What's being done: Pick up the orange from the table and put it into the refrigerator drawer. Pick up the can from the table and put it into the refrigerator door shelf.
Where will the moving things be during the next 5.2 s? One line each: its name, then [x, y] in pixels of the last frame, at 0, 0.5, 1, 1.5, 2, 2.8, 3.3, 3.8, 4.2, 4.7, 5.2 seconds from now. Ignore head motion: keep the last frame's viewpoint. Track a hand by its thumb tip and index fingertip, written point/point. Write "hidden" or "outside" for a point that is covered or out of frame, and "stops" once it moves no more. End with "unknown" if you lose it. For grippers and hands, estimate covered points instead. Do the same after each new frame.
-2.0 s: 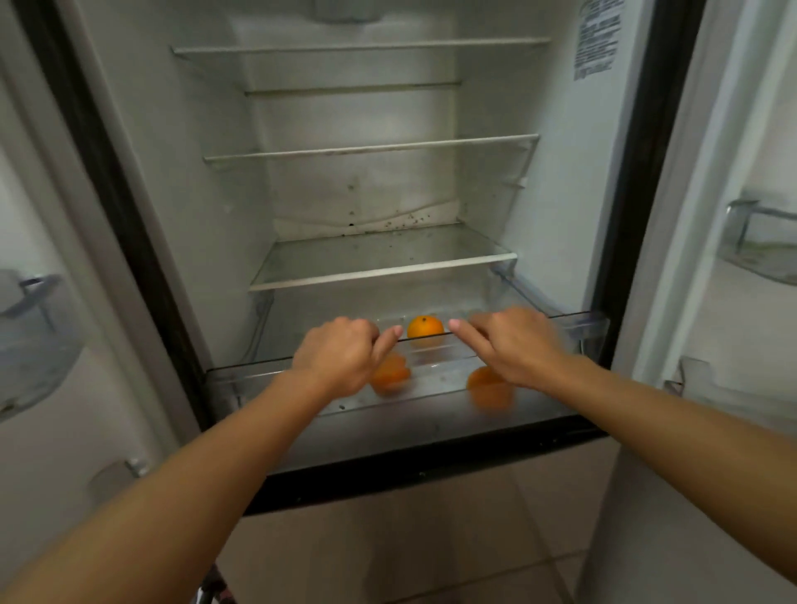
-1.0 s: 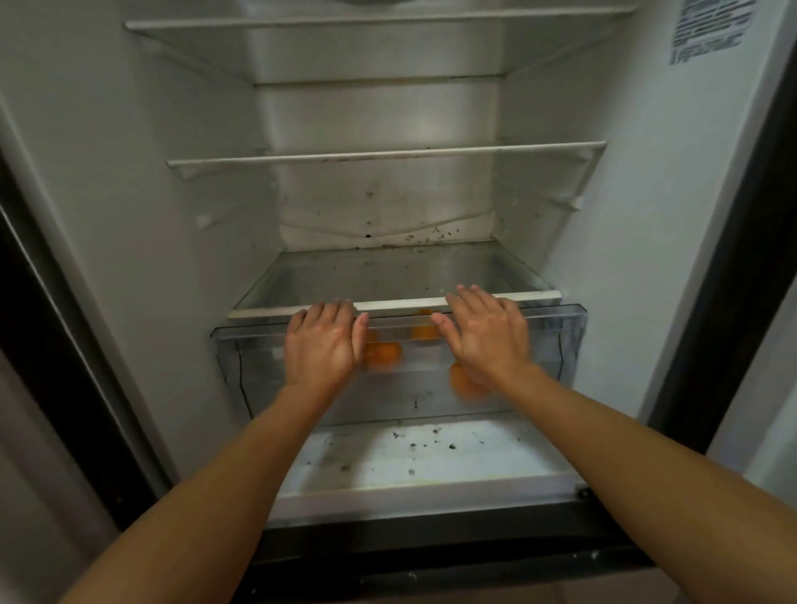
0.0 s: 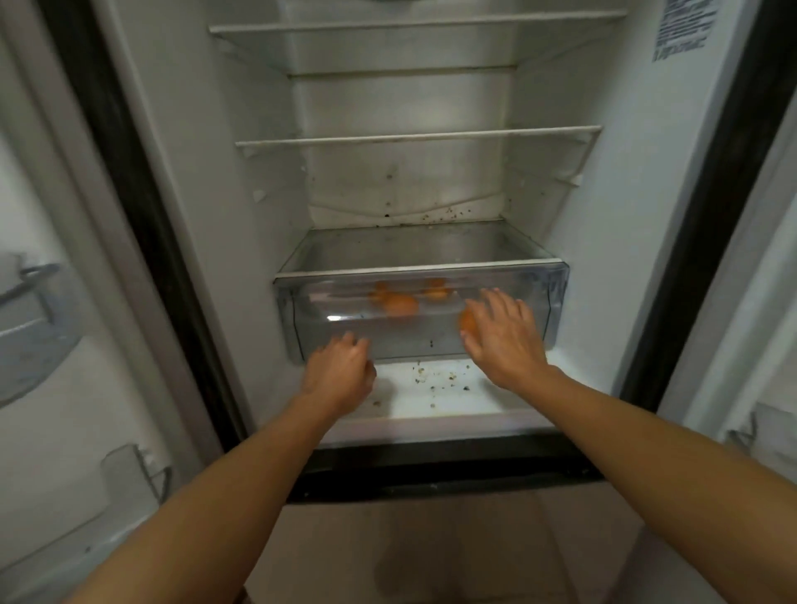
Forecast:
left hand: [370, 357]/[364, 344] outside/[251, 593] unknown
right hand: [465, 331]/[470, 300] [331, 500]/[321, 471] unknown

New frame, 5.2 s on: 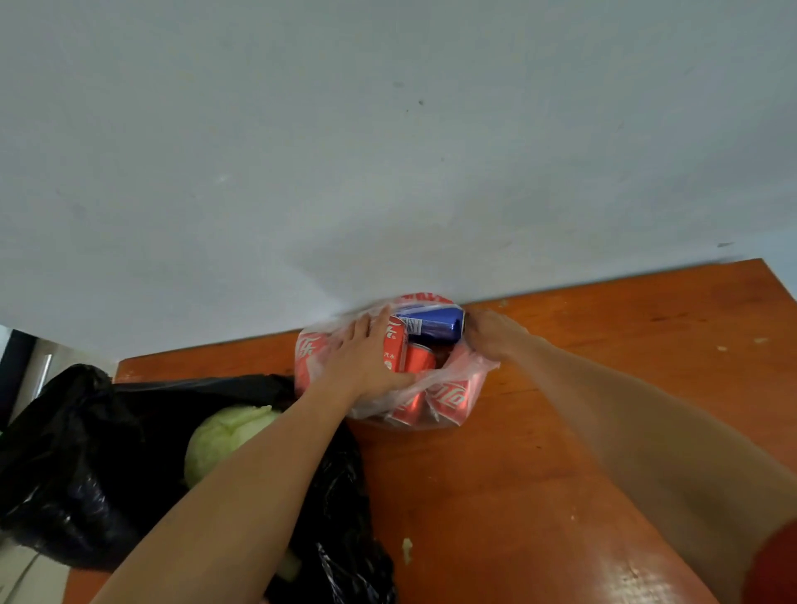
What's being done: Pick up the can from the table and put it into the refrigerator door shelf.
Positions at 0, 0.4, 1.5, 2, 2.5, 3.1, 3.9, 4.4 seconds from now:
blue soda can: [430, 323] [427, 324] [506, 363] [585, 479] [584, 523] outside hidden hidden
red cola can: [392, 347] [389, 351] [390, 392] [468, 510] [482, 529] outside hidden hidden
clear plastic bag with red lettering: [392, 364] [406, 376] stops
left hand: [423, 375]/[386, 302] [407, 371]/[381, 330] [426, 420]/[390, 351] [490, 553]/[475, 473] [505, 563]/[500, 497] outside unknown
right hand: [461, 328]/[458, 317] [437, 344]/[431, 303] [510, 397]/[522, 337] [577, 511]/[587, 438] [565, 544]/[581, 475] outside unknown

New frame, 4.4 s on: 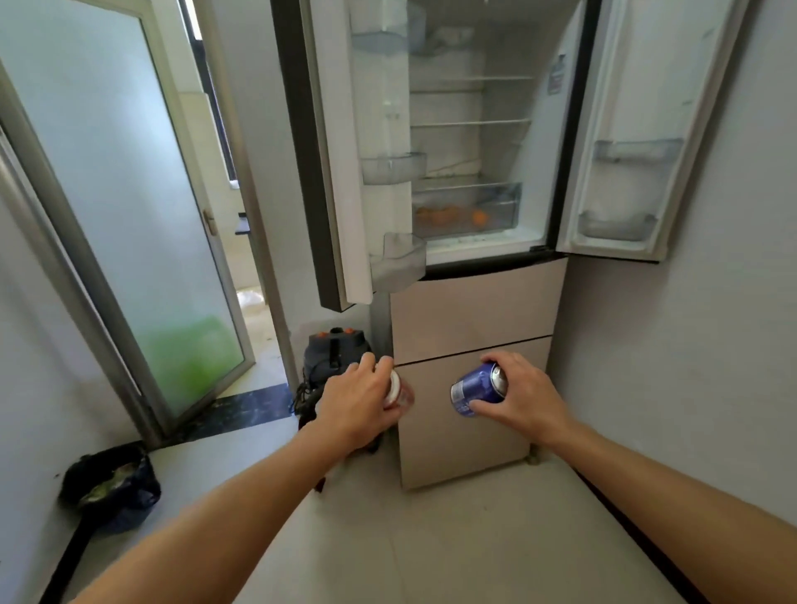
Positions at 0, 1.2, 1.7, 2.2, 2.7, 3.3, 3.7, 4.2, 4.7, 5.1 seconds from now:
blue soda can: [478, 389] [404, 238] [410, 241] [419, 242] stops
red cola can: [396, 391] [393, 250] [398, 247] [400, 258] stops
left hand: [411, 401]/[392, 362] [406, 243]/[382, 237] [409, 240]/[390, 230] [414, 272]/[402, 264] [374, 459]/[359, 470] unknown
right hand: [470, 411]/[480, 364] [397, 245]/[400, 224] [411, 236]/[402, 229] [426, 249]/[416, 240] [383, 392]/[364, 393] outside unknown

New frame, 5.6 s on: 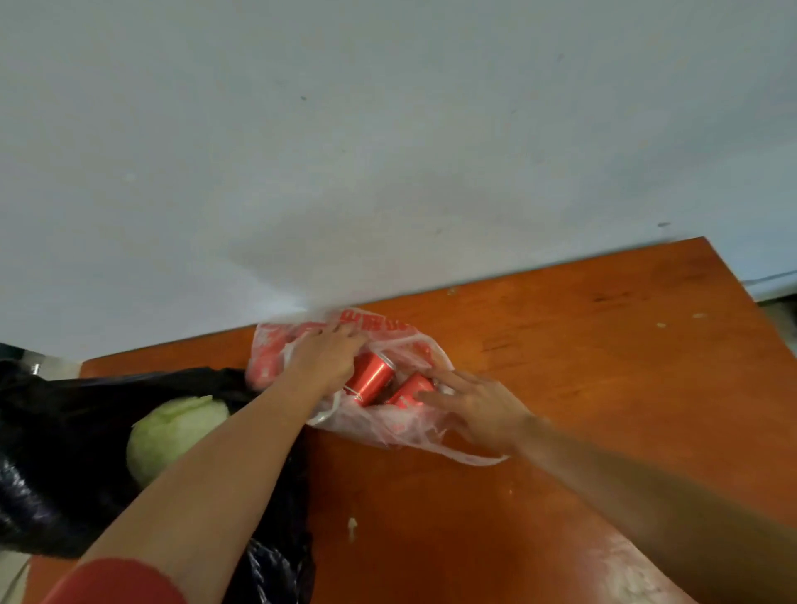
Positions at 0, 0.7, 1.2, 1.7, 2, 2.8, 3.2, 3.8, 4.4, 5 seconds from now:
red cola can: [369, 379] [369, 379] [388, 435] [397, 437] [370, 469] outside hidden hidden hidden hidden
red cola can: [406, 399] [413, 435] [447, 467] [486, 471] [475, 480] outside hidden hidden hidden hidden
clear plastic bag with red lettering: [361, 380] [364, 404] [371, 421] stops
left hand: [346, 353]/[368, 332] [357, 395]/[366, 390] [387, 426]/[401, 389] [403, 463]/[399, 402] [381, 487]/[378, 416] outside unknown
right hand: [450, 424]/[415, 393] [429, 449]/[417, 408] [455, 506]/[460, 433] [484, 512]/[498, 443] [462, 524]/[485, 444] outside unknown

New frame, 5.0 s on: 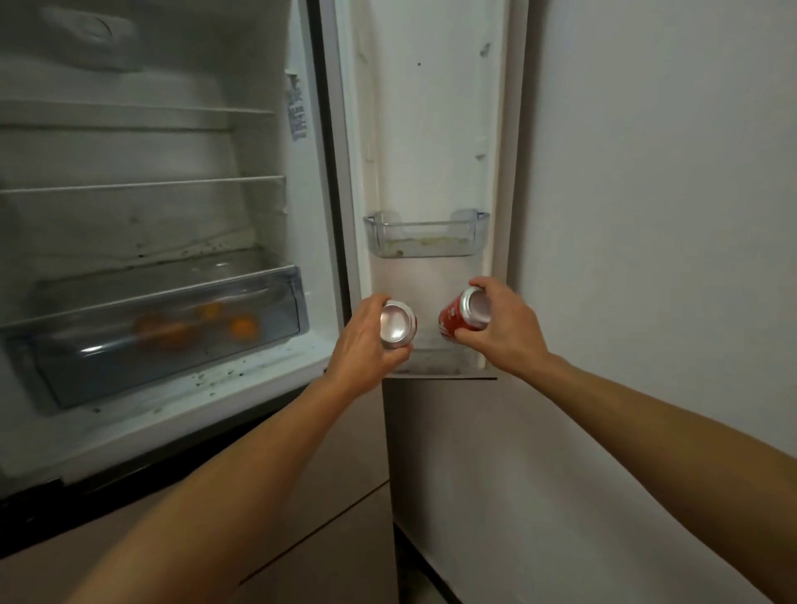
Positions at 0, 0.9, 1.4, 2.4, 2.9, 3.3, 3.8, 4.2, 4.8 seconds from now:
red cola can: [464, 313] [441, 329] [444, 335] hidden hidden hidden hidden hidden hidden
left hand: [414, 347]/[393, 299] [411, 340]/[394, 304] [329, 409]/[322, 411] unknown
right hand: [452, 334]/[472, 282] [440, 345]/[457, 308] [384, 392]/[380, 370] unknown

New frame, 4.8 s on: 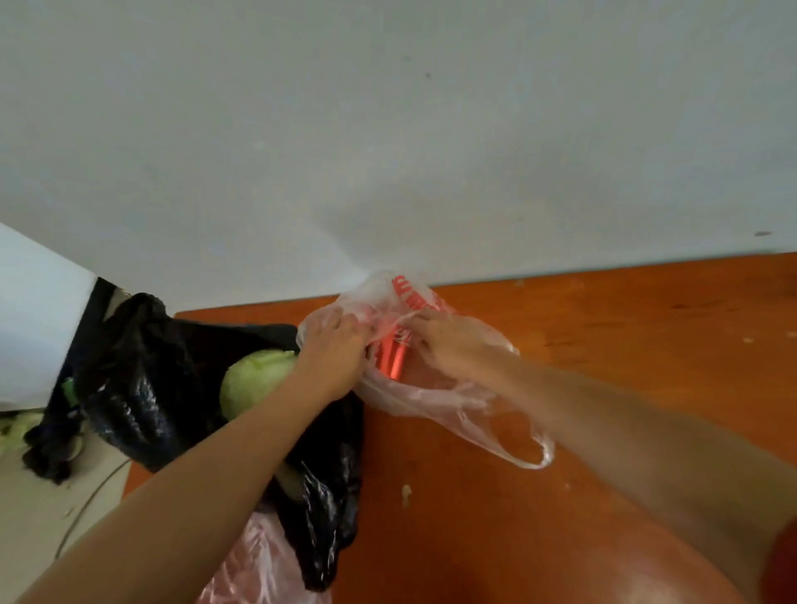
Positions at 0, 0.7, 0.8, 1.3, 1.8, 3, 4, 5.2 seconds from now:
red cola can: [395, 352] [393, 348] [400, 361] [415, 408] [439, 409] [489, 379] hidden hidden
red cola can: [372, 347] [372, 347] [372, 347] [372, 347] [404, 357] [377, 396] hidden hidden
clear plastic bag with red lettering: [417, 361] [410, 352] [412, 358] [425, 378] [432, 382] [451, 405] [451, 405] hidden
left hand: [360, 348]/[367, 319] [340, 312]/[338, 325] [347, 322]/[347, 326] [398, 317]/[399, 321] [419, 322]/[404, 335] [378, 422]/[386, 366] outside unknown
right hand: [419, 340]/[398, 325] [370, 348]/[370, 318] [384, 367]/[381, 333] [396, 411]/[409, 360] [438, 419]/[429, 362] [470, 415]/[483, 359] unknown

